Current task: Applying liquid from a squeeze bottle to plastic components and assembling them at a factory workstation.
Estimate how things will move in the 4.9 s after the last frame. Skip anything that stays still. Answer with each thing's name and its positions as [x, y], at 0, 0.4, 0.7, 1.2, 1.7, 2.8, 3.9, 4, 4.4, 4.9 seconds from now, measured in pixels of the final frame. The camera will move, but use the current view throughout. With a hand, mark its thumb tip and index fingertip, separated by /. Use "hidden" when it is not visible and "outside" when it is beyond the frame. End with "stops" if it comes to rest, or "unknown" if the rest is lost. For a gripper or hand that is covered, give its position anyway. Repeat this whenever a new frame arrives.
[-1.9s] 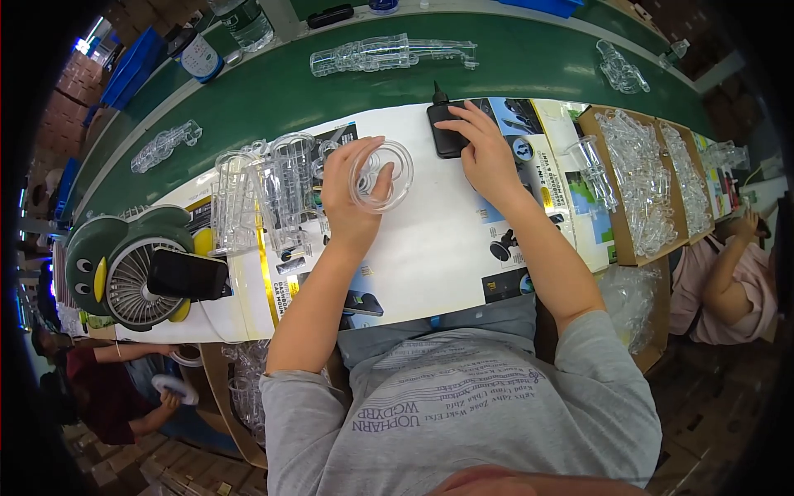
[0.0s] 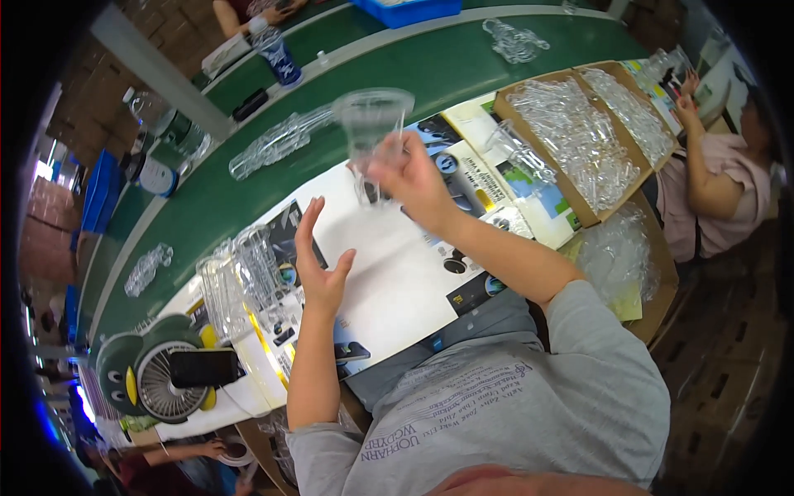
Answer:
clear plastic flared tube: [375, 143] [523, 32] [529, 34] [518, 38] [469, 27] [373, 216] [377, 232] [378, 232] [379, 232] [364, 234]
large clear plastic body with side tubes: [515, 41] [515, 41] [515, 41] [498, 37] [407, 25] [255, 228] [279, 222] [281, 220] [286, 221] [270, 224]
left hand: [356, 247]/[316, 204] [340, 238]/[324, 208] [337, 238]/[326, 211] [344, 245]/[336, 222] [340, 244]/[336, 221] [235, 244]/[246, 220] [266, 235]/[265, 214] [269, 233]/[268, 212] [273, 231]/[278, 211] [249, 232]/[255, 211]
right hand: [371, 186]/[370, 154] [511, 22]/[500, 26] [521, 18]/[521, 27] [504, 24]/[507, 33] [463, 21]/[449, 31] [373, 230]/[374, 218] [373, 247]/[377, 230] [373, 249]/[378, 230] [374, 248]/[379, 228] [376, 238]/[356, 201]

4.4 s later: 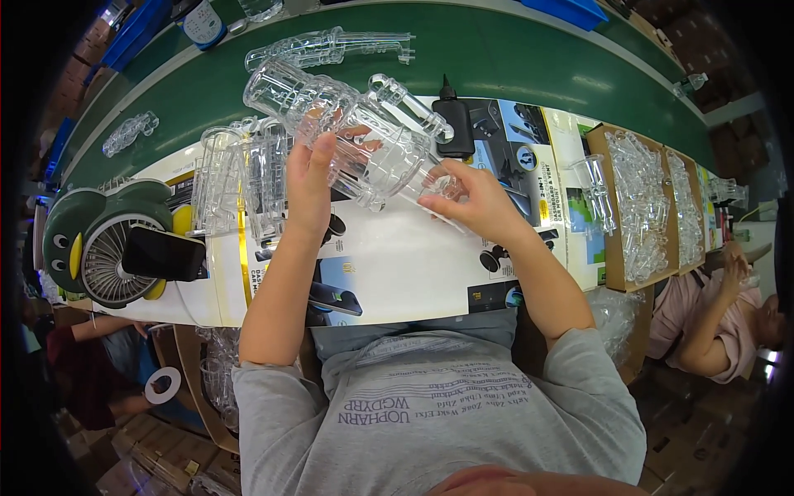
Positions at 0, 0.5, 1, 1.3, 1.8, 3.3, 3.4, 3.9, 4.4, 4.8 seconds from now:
clear plastic flared tube: [434, 190] [426, 185] [422, 164] [428, 165] [417, 175] [420, 174] [422, 175] [435, 155] [571, 69] [572, 68]
large clear plastic body with side tubes: [340, 128] [320, 122] [297, 127] [294, 131] [282, 132] [293, 147] [296, 146] [322, 135] [503, 39] [518, 52]
left hand: [325, 132]/[333, 113] [297, 120]/[309, 100] [262, 125]/[291, 104] [279, 135]/[308, 105] [276, 140]/[288, 102] [309, 157]/[297, 116] [310, 157]/[300, 115] [333, 144]/[342, 117] [356, 139]/[349, 111] unknown
right hand: [424, 205]/[434, 185] [440, 198]/[432, 147] [440, 202]/[443, 148] [441, 195]/[449, 154] [436, 206]/[446, 164] [426, 202]/[437, 144] [429, 203]/[439, 144] [445, 184]/[457, 131] [577, 89]/[587, 54] [586, 87]/[587, 58]

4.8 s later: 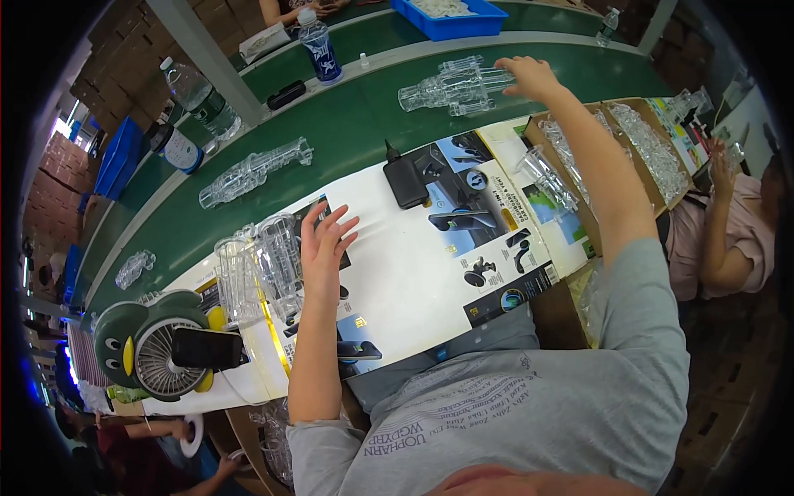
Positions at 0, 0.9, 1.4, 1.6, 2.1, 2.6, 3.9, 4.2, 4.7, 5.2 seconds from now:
black squeeze bottle: [404, 180] [404, 180] [404, 180] [404, 180] [404, 178] [439, 161] [440, 189] stops
large clear plastic body with side tubes: [444, 89] [425, 93] stops
clear plastic flared tube: [546, 179] [555, 184] [408, 253] [381, 235] [351, 226] [333, 218] [337, 228] stops
right hand: [510, 92]/[500, 65] [532, 176]/[530, 159] [404, 228]/[411, 209] [397, 174]/[394, 164] [418, 180]/[389, 174] [451, 147]/[438, 137] [440, 184]/[431, 162] stops

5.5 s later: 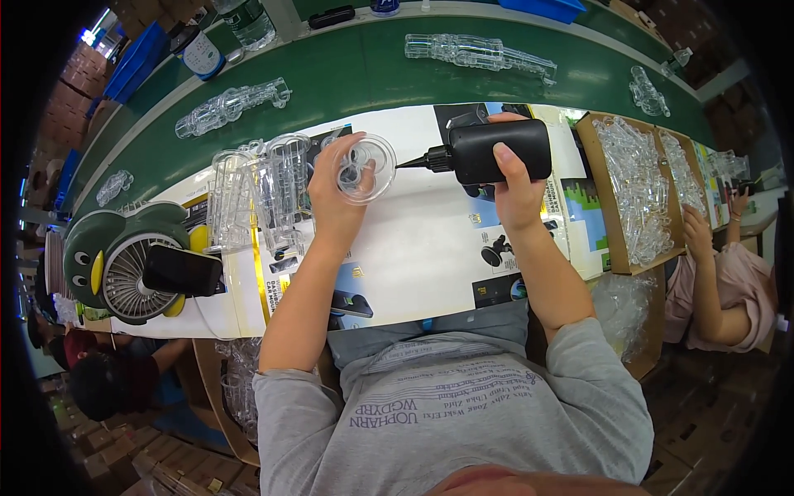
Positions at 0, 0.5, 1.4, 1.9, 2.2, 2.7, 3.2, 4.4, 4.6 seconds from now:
black squeeze bottle: [498, 151] [499, 148] [506, 142] [504, 144] [503, 146] [505, 145] [508, 143] stops
left hand: [370, 164]/[360, 138] [373, 165]/[363, 139] [384, 178]/[358, 144] [379, 176]/[350, 139] [378, 173]/[349, 138] [378, 174]/[348, 139] [374, 174]/[351, 133] [364, 165]/[357, 131] [361, 164]/[355, 132]
right hand: [500, 146]/[494, 119] [499, 148]/[498, 118] [507, 142]/[505, 112] [508, 139]/[503, 114] [502, 145]/[499, 117] [507, 143]/[502, 116] [514, 136]/[507, 114] stops

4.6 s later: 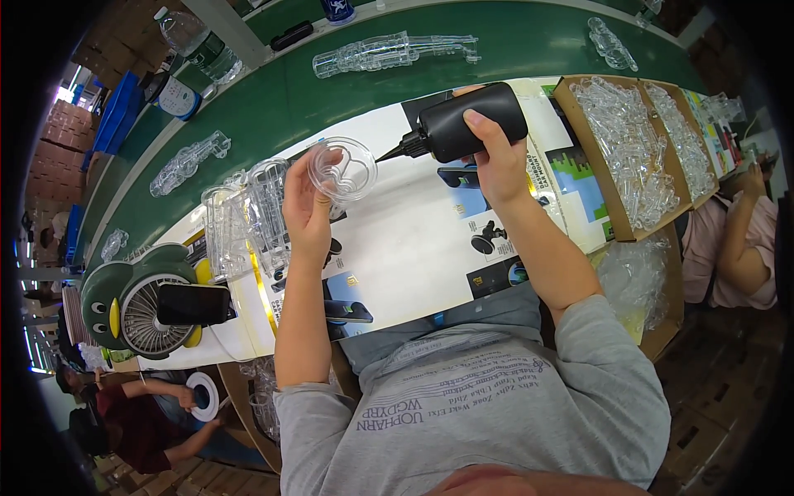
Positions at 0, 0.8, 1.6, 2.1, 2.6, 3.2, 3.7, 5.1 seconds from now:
black squeeze bottle: [470, 123] [470, 122] [470, 120] [469, 123] [469, 124] [467, 128] [466, 133] [461, 145]
clear plastic flared tube: [342, 172] [345, 187] [357, 202] [361, 212] [365, 216] [370, 225] [377, 232] [383, 237]
left hand: [331, 178]/[320, 148] [330, 181]/[333, 154] [343, 194]/[354, 169] [350, 204]/[359, 179] [357, 208]/[365, 185] [358, 210]/[378, 198] [364, 220]/[384, 208] [372, 227]/[390, 212]
right hand: [468, 117]/[469, 98] [474, 114]/[461, 95] [473, 113]/[460, 96] [472, 118]/[458, 99] [471, 120]/[457, 101] [468, 126]/[455, 101] [467, 134]/[455, 102] [464, 148]/[445, 116]

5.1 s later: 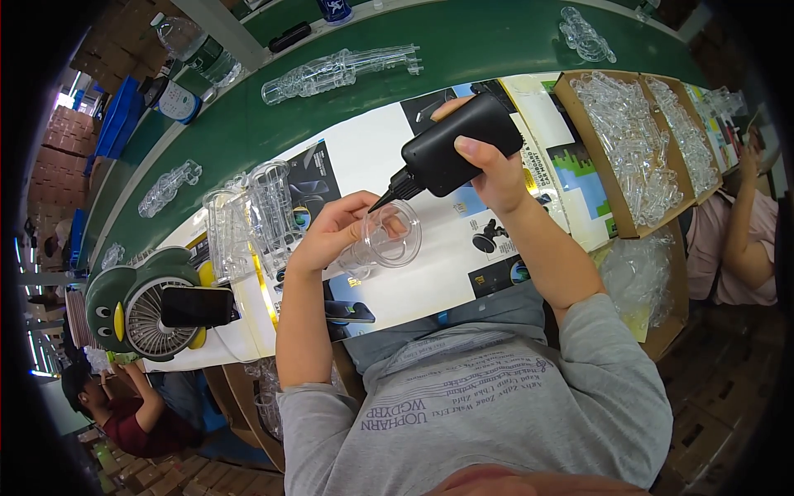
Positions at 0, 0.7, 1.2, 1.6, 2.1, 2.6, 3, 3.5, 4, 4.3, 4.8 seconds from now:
black squeeze bottle: [459, 145] [462, 135] [452, 124] [452, 124] [452, 124] [457, 106] [411, 133] [404, 155] stops
clear plastic flared tube: [383, 238] [383, 239] [381, 234] [378, 230] [379, 230] [376, 218] [336, 194] [337, 179] [365, 129] [504, 32] [560, 24]
left hand: [371, 229]/[390, 212] [372, 228]/[388, 214] [370, 226]/[387, 211] [366, 224]/[383, 205] [367, 222]/[383, 204] [365, 211]/[380, 191] [308, 176]/[330, 157] [307, 178]/[309, 152] [318, 185]/[315, 146] [313, 173]/[328, 147] [316, 179]/[330, 155]
right hand: [461, 147]/[442, 116] [466, 130]/[445, 104] [458, 111]/[433, 103] [457, 111]/[434, 102] [457, 112]/[433, 103] [462, 97]/[445, 85] [431, 147]/[398, 128] [407, 155]/[393, 133] [381, 183]/[381, 139] [481, 31]/[480, 31] [553, 10]/[549, 15]

